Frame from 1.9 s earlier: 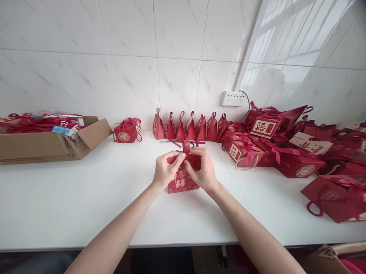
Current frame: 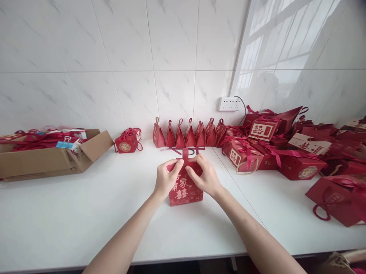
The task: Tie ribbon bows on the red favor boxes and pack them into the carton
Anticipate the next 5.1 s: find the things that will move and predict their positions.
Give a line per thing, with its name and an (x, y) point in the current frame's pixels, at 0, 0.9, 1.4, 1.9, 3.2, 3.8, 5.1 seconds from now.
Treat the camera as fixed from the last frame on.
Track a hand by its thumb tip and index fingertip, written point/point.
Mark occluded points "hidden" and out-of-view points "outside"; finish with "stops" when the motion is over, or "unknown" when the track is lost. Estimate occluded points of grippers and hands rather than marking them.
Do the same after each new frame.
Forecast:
red triangular favor box with strap: (186, 186) (187, 185) (188, 183) (189, 186) (189, 176) (195, 164) (192, 156)
left hand: (183, 159)/(185, 164) (185, 165)/(186, 166) (188, 166)/(189, 169) (187, 163)/(188, 165) (178, 163)/(181, 162) (199, 188)/(182, 153) (174, 159)/(171, 155)
right hand: (189, 165)/(189, 166) (189, 165)/(190, 164) (190, 162)/(189, 167) (191, 164)/(190, 166) (198, 155)/(197, 155) (197, 157)/(188, 157) (207, 152)/(203, 152)

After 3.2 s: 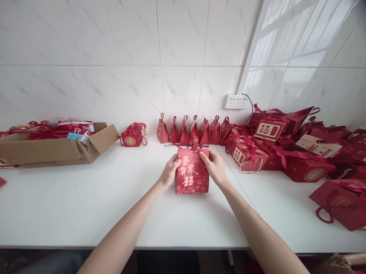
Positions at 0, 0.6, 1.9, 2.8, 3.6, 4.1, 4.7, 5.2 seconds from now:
red triangular favor box with strap: (192, 172) (198, 161) (195, 153) (196, 156) (195, 157) (194, 158) (188, 164) (186, 165)
left hand: (182, 159)/(185, 158) (202, 184)/(186, 149) (178, 155)/(175, 151) (184, 160)/(182, 154) (184, 159)/(182, 156) unknown
right hand: (202, 153)/(201, 153) (201, 154)/(191, 154) (210, 150)/(207, 150) (201, 158)/(203, 148) (200, 159)/(202, 149) (200, 158)/(201, 152) (193, 168)/(193, 157) (193, 163)/(190, 164)

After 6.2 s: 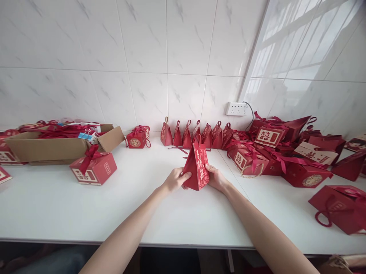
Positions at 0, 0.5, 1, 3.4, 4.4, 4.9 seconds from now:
red triangular favor box with strap: (196, 167) (194, 166) (194, 166) (195, 171) (193, 244) outside
left hand: (193, 172)/(191, 177) (188, 166)/(189, 162) (187, 166)/(188, 161) (134, 216)/(139, 209) (152, 224)/(163, 199) unknown
right hand: (204, 164)/(199, 166) (202, 165)/(198, 162) (201, 167)/(198, 161) (200, 171)/(198, 167) (214, 240)/(207, 217) outside/(260, 273)

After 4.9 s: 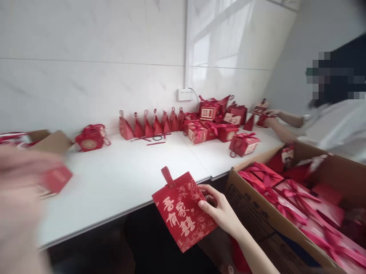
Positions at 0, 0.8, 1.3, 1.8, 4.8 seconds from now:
red triangular favor box with strap: (184, 212) outside outside (339, 165) hidden
red square favor box with cream label: (54, 180) hidden hidden hidden (153, 161)
right hand: (197, 200)/(194, 190) outside outside (346, 168)/outside (158, 135)/(155, 146)

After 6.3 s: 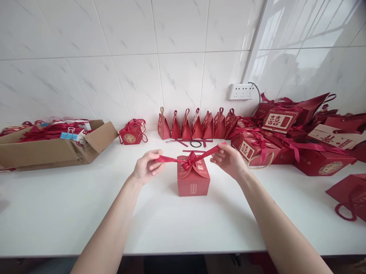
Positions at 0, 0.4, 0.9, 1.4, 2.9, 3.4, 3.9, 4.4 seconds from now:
red square favor box with cream label: (193, 178) (194, 178) (191, 167) (191, 169) (191, 174) (191, 178) stops
left hand: (161, 157)/(155, 161) (136, 148)/(132, 152) (128, 146)/(124, 152) (144, 149)/(139, 147) (174, 163)/(168, 168) (176, 157)/(168, 164) (183, 156)/(177, 155) (188, 153)/(180, 156)
right hand: (217, 144)/(225, 154) (247, 138)/(252, 149) (254, 136)/(257, 146) (275, 132)/(257, 155) (209, 161)/(215, 167) (188, 153)/(186, 158) (193, 155)/(193, 154) (194, 151)/(191, 153)

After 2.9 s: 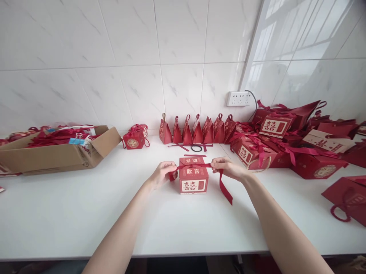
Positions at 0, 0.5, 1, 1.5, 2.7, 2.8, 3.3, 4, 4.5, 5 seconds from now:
left hand: (177, 167)/(171, 172) (179, 161)/(172, 168) (187, 160)/(180, 159) (191, 157)/(183, 160) (187, 161)/(180, 165) (184, 162)/(177, 166) (191, 155)/(190, 156) (189, 164)/(191, 165) (190, 160)/(193, 162) (191, 159)/(193, 158)
right hand: (210, 165)/(216, 170) (191, 157)/(189, 162) (195, 159)/(195, 158) (196, 155)/(193, 158) (192, 160)/(189, 162) (192, 160)/(189, 162) (192, 162)/(189, 164) (193, 160)/(191, 162) (196, 160)/(193, 162) (197, 159)/(195, 160)

